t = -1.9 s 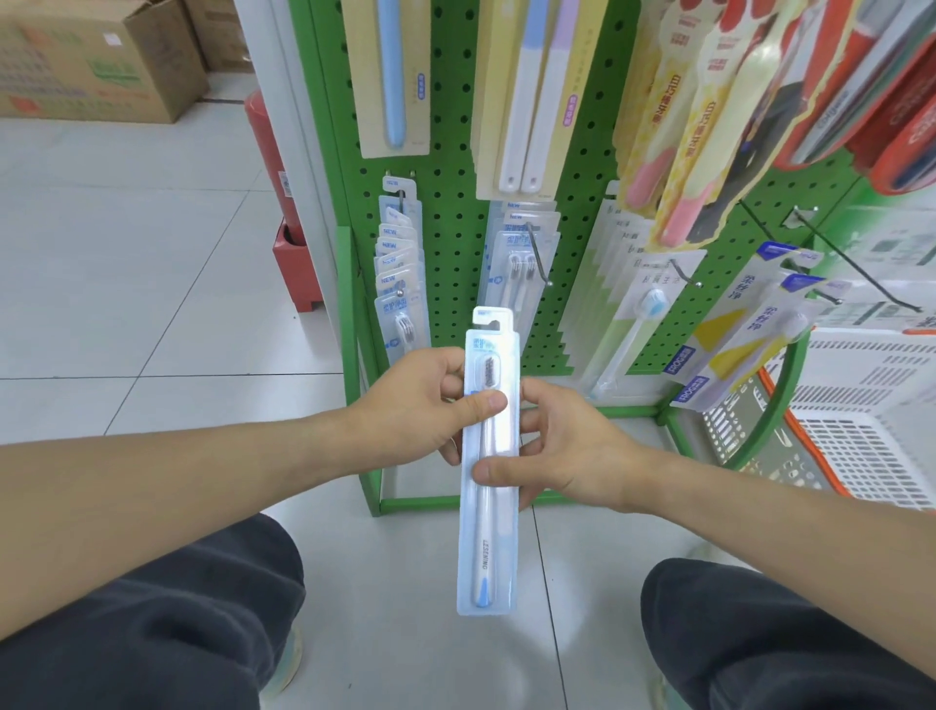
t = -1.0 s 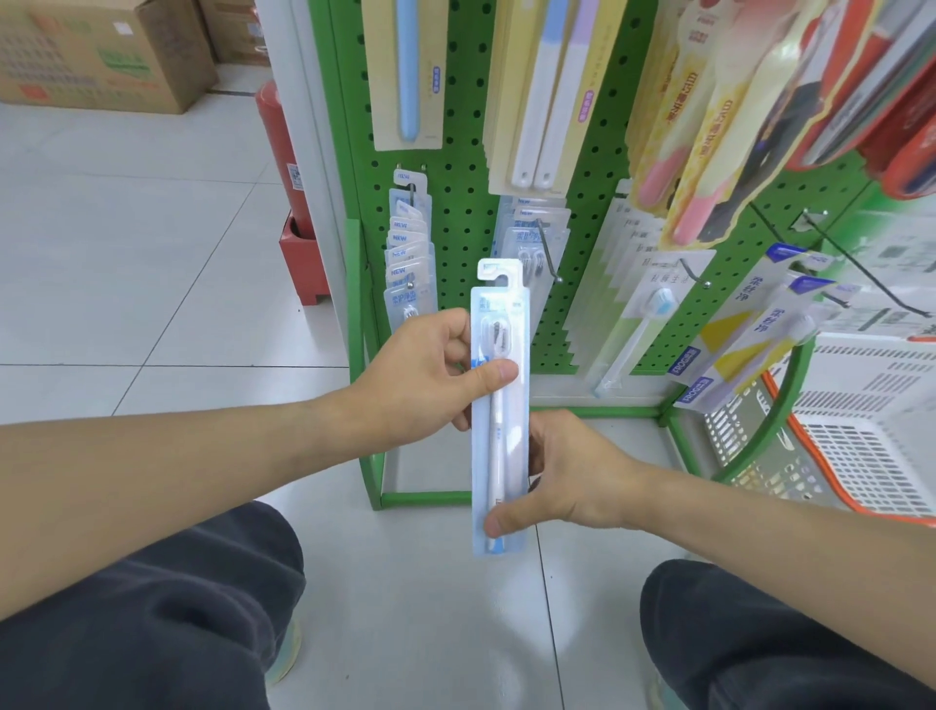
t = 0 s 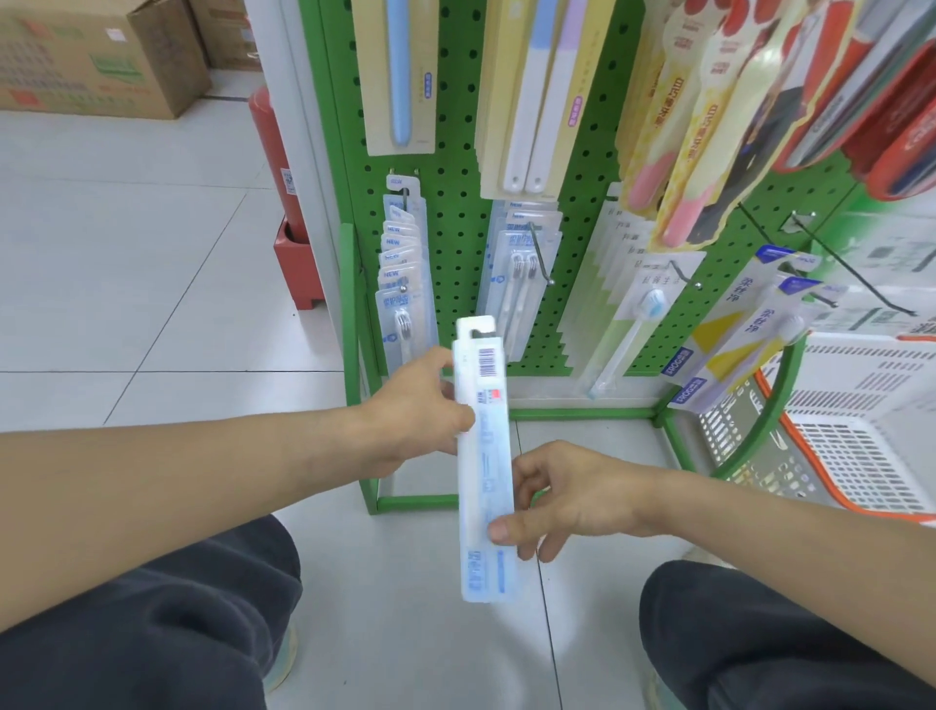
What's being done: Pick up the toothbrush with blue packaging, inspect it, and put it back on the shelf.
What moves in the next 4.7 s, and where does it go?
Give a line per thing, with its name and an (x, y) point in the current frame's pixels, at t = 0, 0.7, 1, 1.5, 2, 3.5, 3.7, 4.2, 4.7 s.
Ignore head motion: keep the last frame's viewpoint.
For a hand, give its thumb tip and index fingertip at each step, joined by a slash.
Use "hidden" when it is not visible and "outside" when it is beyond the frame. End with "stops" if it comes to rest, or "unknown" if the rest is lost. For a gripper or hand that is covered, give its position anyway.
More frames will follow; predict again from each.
single toothbrush in light blue pack: (484, 463) (474, 496) (473, 483) (464, 506) (480, 459) (520, 404) (474, 470) (450, 442) (423, 376)
left hand: (467, 418)/(475, 380) (489, 418)/(498, 428) (524, 427)/(499, 423) (521, 463)/(490, 430) (481, 485)/(476, 476) (513, 414)/(502, 437) (491, 423)/(509, 428) (448, 413)/(469, 395) (405, 362)/(429, 315)
right hand: (491, 531)/(492, 508) (538, 385)/(561, 379) (554, 355)/(562, 372) (526, 397)/(528, 425) (536, 392)/(546, 400) (519, 389)/(513, 398) (498, 404)/(498, 397) (456, 351)/(461, 330) (420, 302)/(426, 300)

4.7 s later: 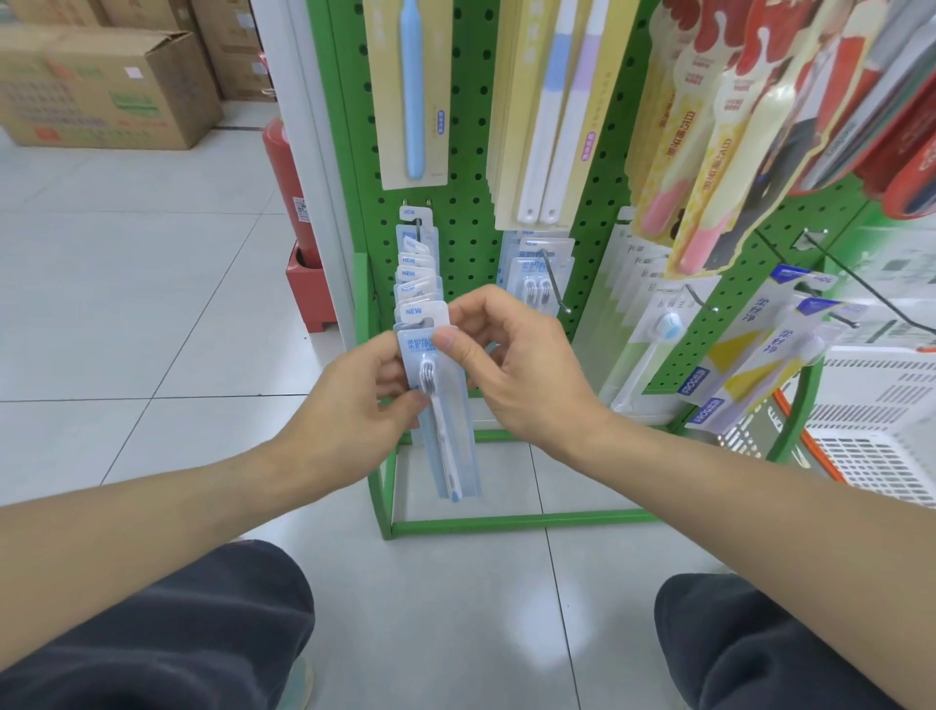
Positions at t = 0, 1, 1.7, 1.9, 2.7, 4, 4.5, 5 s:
single toothbrush in light blue pack: (442, 407) (389, 382) (388, 382) (389, 383) (401, 379) (421, 338) stops
single toothbrush in light blue pack: (418, 230) (418, 230) (418, 230) (414, 233) (395, 318) (393, 462) (504, 559) (538, 552)
left hand: (422, 392)/(446, 346) (368, 250)/(365, 244) (401, 247)/(403, 248) (401, 252)/(406, 252) (393, 285)/(385, 284) (380, 383)/(375, 382) (498, 431)/(487, 447) (539, 422)/(525, 441)
right hand: (437, 334)/(443, 331) (426, 321)/(433, 329) (429, 321)/(436, 324) (425, 317)/(435, 321) (429, 314)/(439, 322) (424, 362)/(430, 400) (510, 396)/(519, 415) (532, 385)/(547, 413)

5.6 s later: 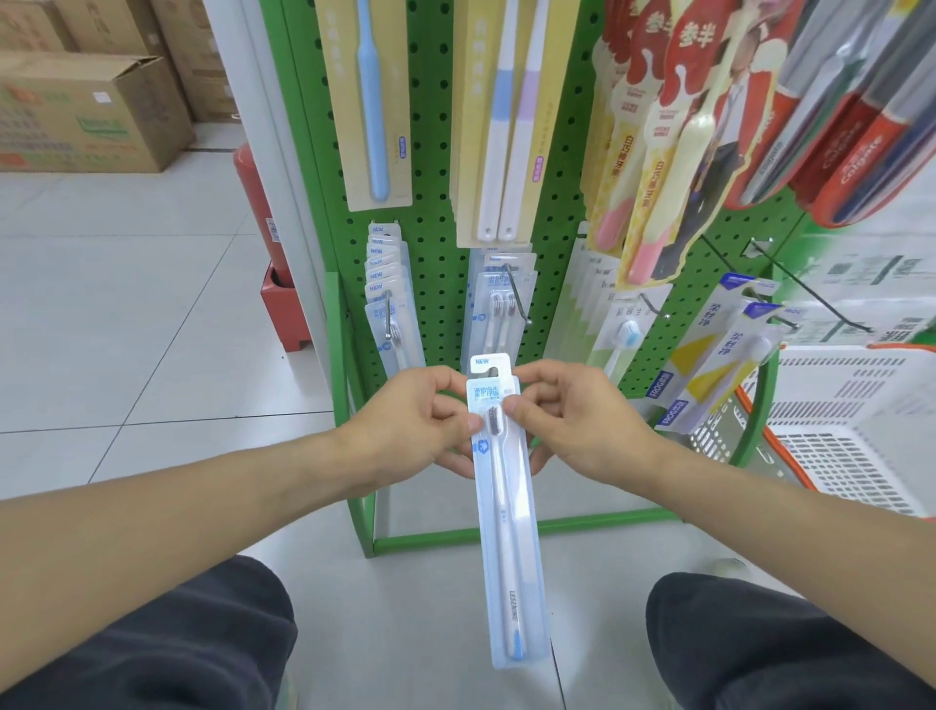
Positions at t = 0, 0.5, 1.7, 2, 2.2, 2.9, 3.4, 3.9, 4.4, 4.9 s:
single toothbrush in light blue pack: (506, 512) (488, 496) (497, 453) (487, 472) (468, 461) (464, 499) (450, 420) (384, 424) (380, 395) (396, 368)
left hand: (477, 418)/(480, 411) (495, 439)/(482, 395) (465, 547)/(486, 497) (505, 520)/(495, 447) (448, 491)/(485, 456) (484, 512)/(457, 528) (434, 458)/(461, 393) (389, 411)/(391, 411) (392, 371)/(393, 360) (403, 345)/(369, 372)
right hand: (506, 402)/(500, 390) (500, 418)/(497, 406) (518, 385)/(521, 384) (486, 403)/(511, 403) (476, 402)/(514, 384) (493, 396)/(526, 377) (448, 413)/(454, 398) (403, 355)/(425, 346) (423, 351)/(430, 355) (481, 329)/(543, 301)

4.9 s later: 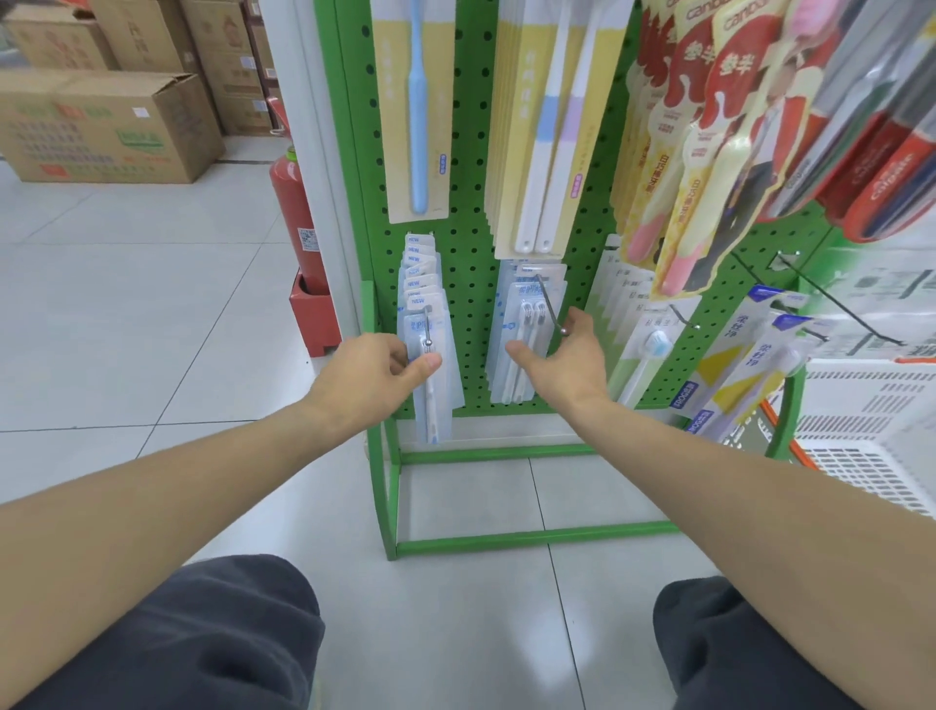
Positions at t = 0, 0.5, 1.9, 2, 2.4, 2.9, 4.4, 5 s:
twin toothbrush light blue pack: (524, 334) (527, 338) (570, 529) (565, 526) (582, 529) (576, 482) (592, 453) (577, 469)
left hand: (437, 351)/(403, 377) (455, 463)/(412, 472) (547, 414)/(548, 434) (546, 412)/(547, 433) (540, 435)/(553, 441) (530, 433)/(542, 424) (523, 522)/(558, 472) (547, 470)/(565, 437)
right hand: (510, 337)/(570, 311) (528, 333)/(547, 335) (566, 413)/(564, 413) (566, 420)/(564, 412) (577, 416)/(569, 395) (558, 429)/(559, 414) (563, 442)/(561, 419) (559, 428)/(560, 401)

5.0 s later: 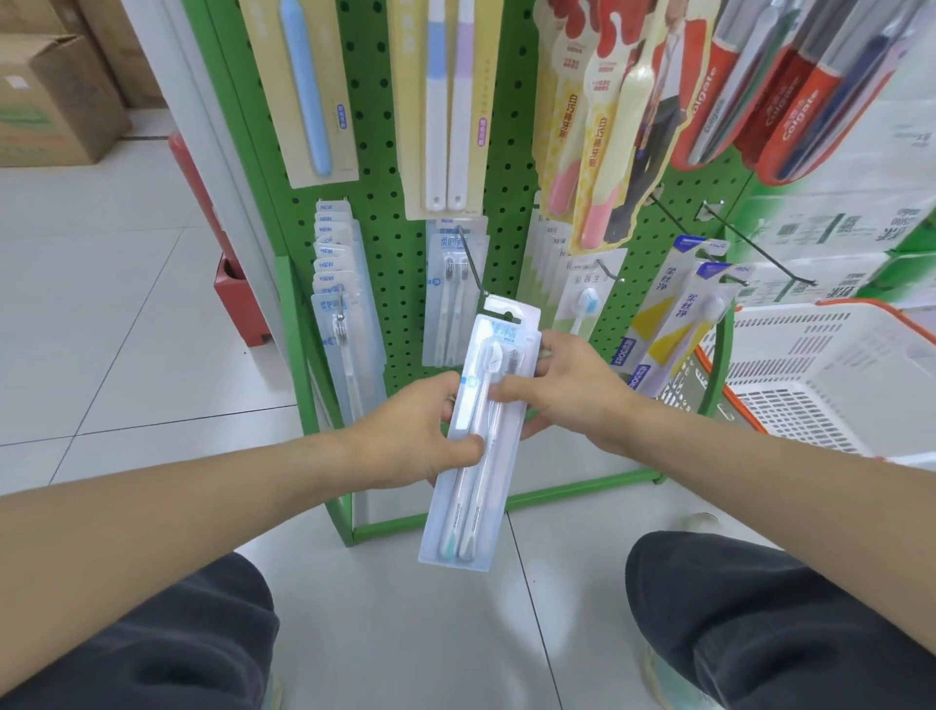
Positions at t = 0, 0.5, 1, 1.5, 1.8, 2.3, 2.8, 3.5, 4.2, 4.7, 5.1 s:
twin toothbrush light blue pack: (481, 436) (496, 408) (500, 421) (497, 441) (496, 437) (485, 441) (486, 465) (466, 469) (445, 476) (442, 417) (463, 394)
left hand: (482, 439)/(499, 404) (473, 485)/(492, 455) (477, 537)/(473, 440) (480, 513)/(499, 440) (480, 488)/(506, 446) (473, 458)/(493, 437) (473, 471)/(496, 453) (466, 493)/(468, 453) (450, 470)/(418, 490) (447, 434)/(439, 438) (468, 378)/(474, 349)
right hand: (493, 395)/(494, 368) (503, 363)/(534, 330) (498, 374)/(523, 351) (504, 448)/(490, 419) (480, 441)/(494, 393) (476, 408)/(506, 388) (507, 342)/(531, 344) (510, 367)/(531, 374) (502, 411)/(490, 395) (472, 382)/(469, 369) (467, 367)/(482, 326)

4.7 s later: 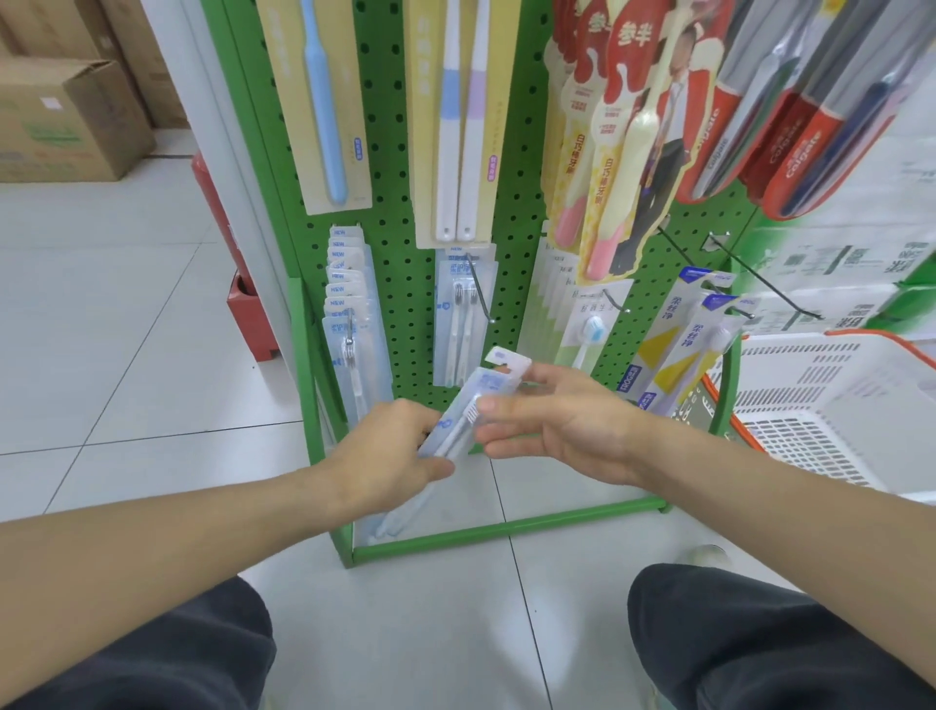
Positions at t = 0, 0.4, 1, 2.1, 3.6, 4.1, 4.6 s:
twin toothbrush light blue pack: (446, 442) (468, 419) (460, 384) (453, 346) (453, 368) (477, 338) (471, 343)
twin toothbrush light blue pack: hidden hidden hidden hidden (504, 445) (491, 473) (483, 508)
left hand: (451, 459)/(442, 463) (473, 404)/(480, 375) (470, 373)/(468, 359) (428, 357)/(419, 364) (449, 359)/(438, 371) (457, 367)/(435, 392) (468, 417)/(460, 430)
right hand: (476, 409)/(474, 395) (471, 393)/(488, 353) (465, 374)/(479, 327) (491, 313)/(489, 289) (519, 408)/(523, 390) (514, 428)/(504, 420) (492, 404)/(493, 429)

